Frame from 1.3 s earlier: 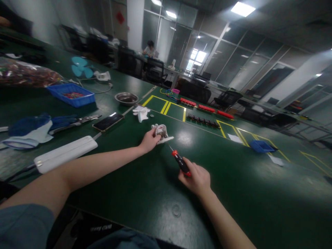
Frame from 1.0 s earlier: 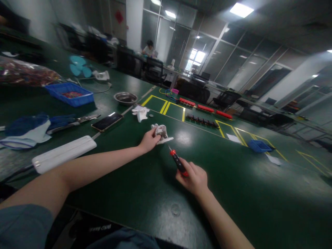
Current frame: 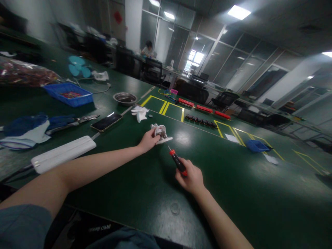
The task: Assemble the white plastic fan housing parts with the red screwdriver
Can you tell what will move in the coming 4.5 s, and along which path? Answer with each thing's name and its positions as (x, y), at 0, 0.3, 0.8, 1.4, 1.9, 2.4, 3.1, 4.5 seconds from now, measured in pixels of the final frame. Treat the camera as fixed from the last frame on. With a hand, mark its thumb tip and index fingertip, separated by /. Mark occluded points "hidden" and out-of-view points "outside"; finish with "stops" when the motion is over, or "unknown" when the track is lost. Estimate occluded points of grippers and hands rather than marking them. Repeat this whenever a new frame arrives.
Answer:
right hand: (179, 170)/(179, 159) (178, 170)/(178, 159) (178, 170)/(177, 159) (176, 169)/(182, 154) (178, 168)/(183, 153) (178, 168)/(186, 152) stops

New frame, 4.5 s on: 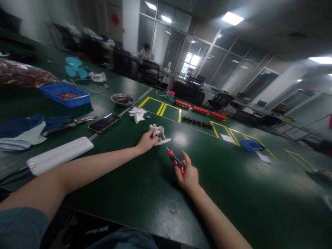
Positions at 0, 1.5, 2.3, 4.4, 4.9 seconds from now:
red and black screwdriver: (175, 160) (178, 161) (178, 162) (159, 151) (179, 159)
white slotted fan housing part: (160, 135) (160, 136) (161, 137) (216, 146) (214, 143)
left hand: (158, 137)/(161, 131) (160, 137)/(162, 132) (160, 138)/(162, 133) (233, 143)/(229, 139) (197, 133)/(199, 131)
right hand: (176, 167)/(183, 151) (176, 168)/(182, 153) (175, 169)/(178, 158) (171, 174)/(171, 165) (180, 164)/(180, 158)

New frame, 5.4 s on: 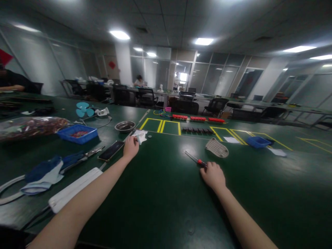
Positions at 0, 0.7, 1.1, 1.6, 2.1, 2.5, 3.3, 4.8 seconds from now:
red and black screwdriver: (200, 163) (199, 162) (199, 162) (200, 162) (212, 162) (211, 162) (214, 164) (214, 164)
white plastic clamp plate with hole: (141, 137) (144, 136) (146, 138) (150, 143) (150, 143) (150, 143) (162, 147) (175, 159)
left hand: (137, 143)/(138, 139) (143, 141)/(143, 132) (144, 142)/(144, 134) (142, 139)/(139, 141) (174, 169)/(177, 168) (172, 165)/(176, 156) (161, 155)/(160, 155) (165, 160)/(167, 160)
right hand: (203, 167)/(206, 167) (202, 167)/(205, 165) (202, 167)/(204, 166) (204, 166)/(206, 166) (214, 166)/(218, 167) (214, 166)/(217, 166) (198, 168)/(197, 160) (197, 169)/(195, 165)

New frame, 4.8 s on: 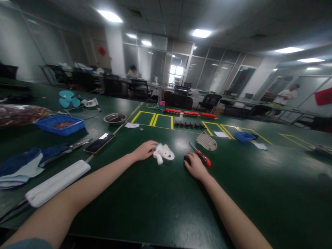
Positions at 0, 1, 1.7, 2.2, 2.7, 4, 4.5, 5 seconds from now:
white plastic clamp plate with hole: (165, 151) (167, 155) (167, 155) (167, 155) (167, 157) (169, 163) stops
small white plastic elbow joint: (158, 158) (158, 158) (152, 163) (145, 145) (145, 146) (149, 146) (147, 142) (151, 142)
left hand: (155, 152)/(157, 152) (157, 152)/(158, 152) (151, 157)/(154, 156) (151, 138)/(152, 142) (151, 150)/(153, 147) (154, 145)/(153, 148) (151, 142)/(152, 141) (153, 139)/(154, 144)
right hand: (186, 161)/(184, 157) (186, 161)/(185, 157) (186, 161)/(184, 157) (184, 159)/(182, 157) (180, 162)/(174, 159) (177, 163)/(183, 175) (177, 162)/(181, 174) (177, 162)/(177, 171)

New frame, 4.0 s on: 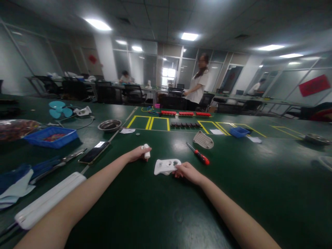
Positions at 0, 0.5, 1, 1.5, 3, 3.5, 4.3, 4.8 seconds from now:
small white plastic elbow joint: (146, 151) (138, 147) (141, 147) (143, 147) (163, 157) (164, 156) (165, 157) (167, 156)
left hand: (151, 149)/(150, 152) (147, 146)/(148, 145) (149, 143)/(151, 148) (153, 153)/(153, 148) (169, 166)/(168, 157) (169, 165)/(167, 158) (169, 166)/(169, 159) (169, 165)/(170, 160)
right hand: (175, 165)/(182, 176) (175, 164)/(180, 176) (175, 164)/(176, 173) stops

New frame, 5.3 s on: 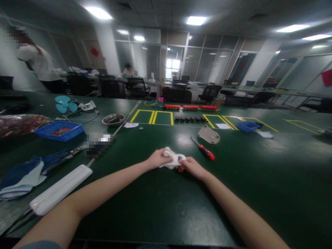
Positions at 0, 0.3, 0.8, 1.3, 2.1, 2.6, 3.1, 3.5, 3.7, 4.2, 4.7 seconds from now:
white plastic clamp plate with hole: (175, 161) (175, 161) (175, 161) (174, 161) (175, 169) stops
small white plastic elbow joint: (168, 152) (168, 152) (168, 152) (169, 155) (171, 159) (172, 158) (169, 157) stops
right hand: (179, 161)/(178, 168) (179, 160)/(177, 168) (178, 161)/(177, 169) (180, 164)/(183, 172) (152, 135)/(150, 132) (146, 136)/(143, 133) (176, 152)/(174, 150) (176, 151)/(176, 151) (174, 154)/(178, 158) (174, 154)/(183, 160) (175, 153)/(182, 159)

